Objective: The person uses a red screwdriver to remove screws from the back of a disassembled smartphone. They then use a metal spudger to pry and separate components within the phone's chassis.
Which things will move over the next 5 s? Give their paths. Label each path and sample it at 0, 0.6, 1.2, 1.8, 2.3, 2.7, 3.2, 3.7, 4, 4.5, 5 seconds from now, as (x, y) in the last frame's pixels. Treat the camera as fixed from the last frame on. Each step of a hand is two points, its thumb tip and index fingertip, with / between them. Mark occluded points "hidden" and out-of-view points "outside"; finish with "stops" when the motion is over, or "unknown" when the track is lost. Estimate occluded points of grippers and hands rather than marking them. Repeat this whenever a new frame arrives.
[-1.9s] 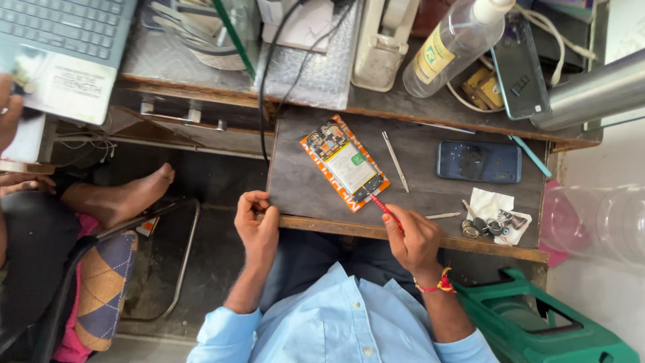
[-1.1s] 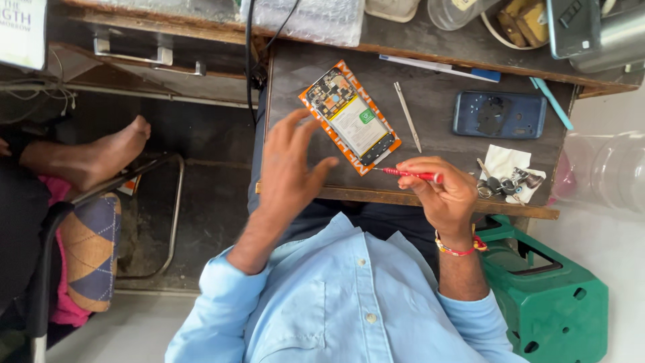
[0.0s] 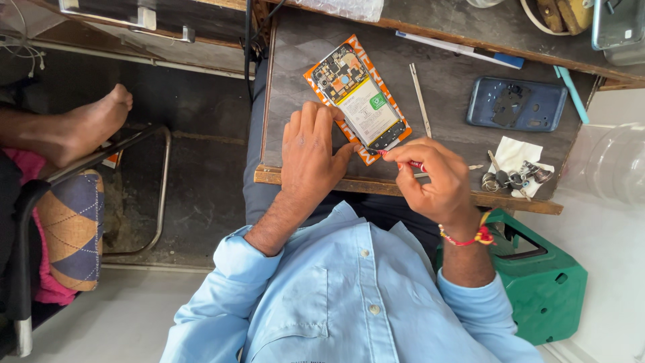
red screwdriver: (401, 159) (380, 150) hidden hidden (384, 150) (413, 162) (438, 176) (526, 195) (529, 202) (414, 160) (410, 163)
left hand: (355, 150)/(340, 118) (360, 146)/(339, 119) (361, 144)/(339, 120) (361, 146)/(339, 121) (362, 145)/(338, 121) (362, 144)/(337, 123) (398, 160)/(402, 150) (518, 103)/(522, 95) (443, 111)/(445, 94) (368, 144)/(349, 143) (370, 142)/(351, 142)
right hand: (402, 161)/(403, 155) (384, 157)/(385, 148) (386, 165)/(368, 147) (391, 159)/(374, 141) (389, 158)/(393, 152) (416, 162)/(419, 156) (437, 178)/(441, 173) (524, 197)/(533, 194) (525, 205)/(538, 201) (415, 163)/(429, 148) (408, 163)/(422, 154)

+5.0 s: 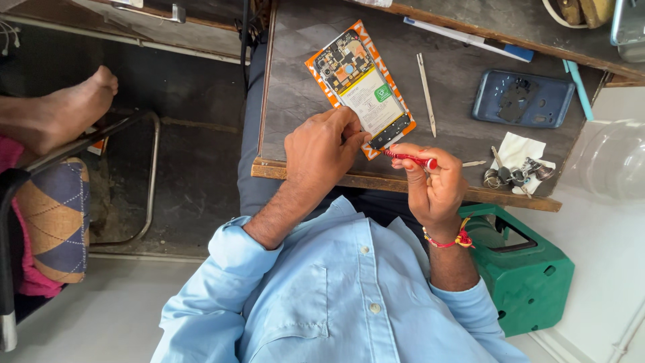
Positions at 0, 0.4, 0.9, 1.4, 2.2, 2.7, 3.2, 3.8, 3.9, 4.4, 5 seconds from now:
red screwdriver: (409, 158) (409, 159) (398, 154) (386, 149) (389, 150) (391, 149) (393, 152) (407, 162) (405, 162) stops
right hand: (408, 159)/(423, 149) (405, 159)/(420, 151) (400, 158)/(390, 154) (389, 162)/(397, 153) (405, 168)/(390, 153) (402, 153)/(399, 146) (408, 159)/(396, 149) (412, 165)/(420, 158) (411, 166)/(419, 160) stops

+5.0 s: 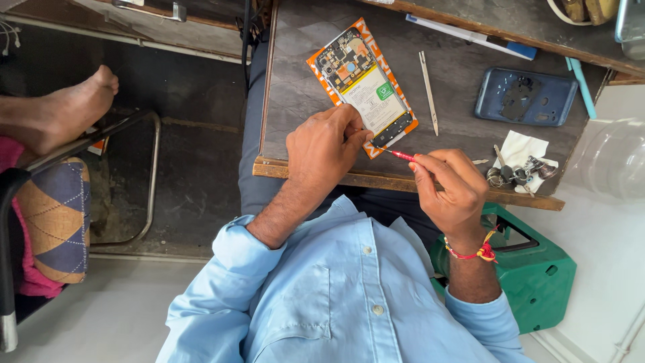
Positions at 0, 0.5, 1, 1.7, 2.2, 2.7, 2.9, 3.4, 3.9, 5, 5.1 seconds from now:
red screwdriver: (405, 156) (405, 156) (408, 157) (393, 145) (406, 147) (420, 160) (412, 162) (405, 159) stops
right hand: (416, 163)/(418, 157) (417, 164)/(418, 157) (416, 164)/(413, 159) (396, 155)/(410, 148) (407, 162)/(395, 144) (423, 163)/(428, 153) (416, 165)/(423, 158) (410, 163)/(418, 156) stops

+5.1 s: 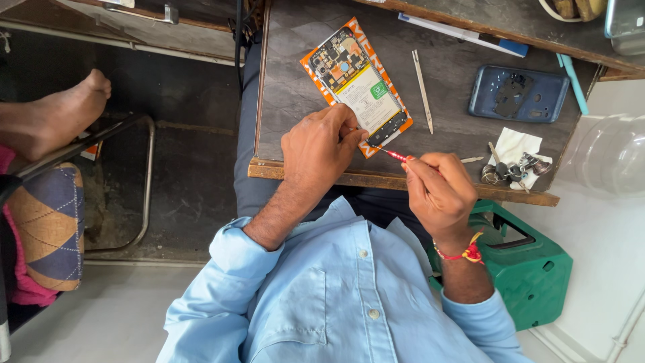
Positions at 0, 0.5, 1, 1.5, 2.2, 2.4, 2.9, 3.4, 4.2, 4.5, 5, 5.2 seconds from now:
red screwdriver: (399, 157) (390, 146) (387, 143) (409, 150) (403, 156) (404, 156) (408, 157) (410, 160) (412, 165) (410, 175) (443, 187) (457, 172)
left hand: (364, 133)/(346, 131) (365, 124)/(350, 123) (364, 139)/(349, 134) (362, 136)/(349, 131) (365, 138)/(348, 134) (364, 139)/(348, 134) (364, 138)/(348, 133) (365, 140)/(348, 138) (378, 170)/(378, 159) (382, 162)/(378, 156) (362, 157)/(356, 160) (352, 149)/(353, 151)
right hand: (408, 164)/(410, 159) (397, 164)/(389, 154) (401, 157)/(396, 145) (414, 153)/(420, 143) (404, 159)/(412, 151) (404, 159)/(412, 152) (406, 159)/(412, 151) (410, 163)/(415, 156) (407, 168)/(409, 158) (414, 181)/(413, 172) (452, 198)/(449, 183) (465, 185)/(461, 171)

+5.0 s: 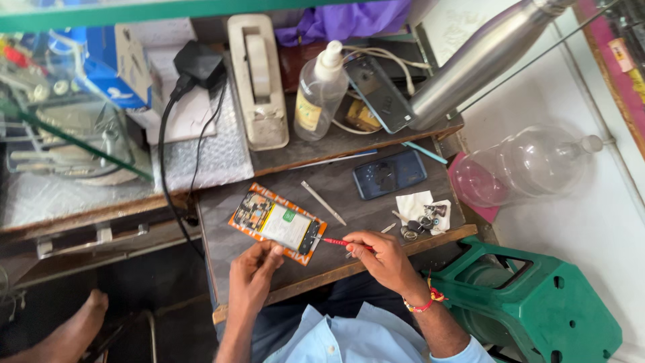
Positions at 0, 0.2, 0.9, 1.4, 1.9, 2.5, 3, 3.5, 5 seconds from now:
red screwdriver: (344, 243) (353, 230) (302, 235) (312, 248) (309, 255) (311, 253) (326, 243) (325, 241) (330, 235)
left hand: (280, 247)/(281, 253) (272, 245)/(278, 247) (290, 265)/(296, 267) (278, 260)/(286, 263) (281, 252)/(284, 268) (281, 255)/(287, 259) (299, 266)/(295, 264) (288, 240)/(279, 244) (292, 237)/(283, 242)
right hand: (353, 247)/(346, 239) (363, 236)/(357, 228) (311, 253)/(302, 238) (318, 259)/(311, 238) (314, 264)/(308, 248) (312, 256)/(307, 249) (335, 241)/(331, 242) (322, 243)/(326, 234) (327, 235)/(334, 227)

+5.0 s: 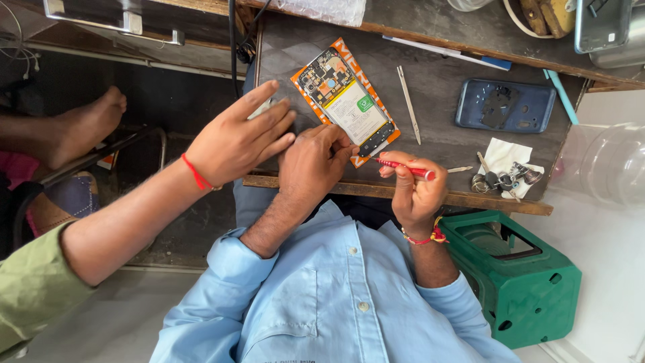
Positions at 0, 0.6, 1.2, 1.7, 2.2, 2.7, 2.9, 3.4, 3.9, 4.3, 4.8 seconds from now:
red screwdriver: (405, 168) (315, 128) (324, 109) (328, 107) (330, 100) (317, 106) (318, 107) (398, 119) (439, 178) (397, 172) (394, 169)
left hand: (355, 149)/(342, 150) (284, 157)/(257, 146) (294, 136)/(254, 73) (288, 139)/(261, 61) (288, 139)/(259, 60) (288, 140)/(259, 61) (288, 140)/(258, 62) (287, 141)/(255, 57) (288, 142)/(255, 89) (350, 156)/(337, 158) (348, 152)/(337, 154)
right hand: (402, 166)/(415, 161) (335, 137)/(319, 123) (330, 116)/(306, 104) (329, 112)/(307, 99) (337, 109)/(312, 98) (319, 117)/(298, 105) (317, 118)/(298, 107) (389, 123)/(397, 107) (437, 178)/(436, 172) (390, 173)/(412, 163) (389, 171)/(409, 160)

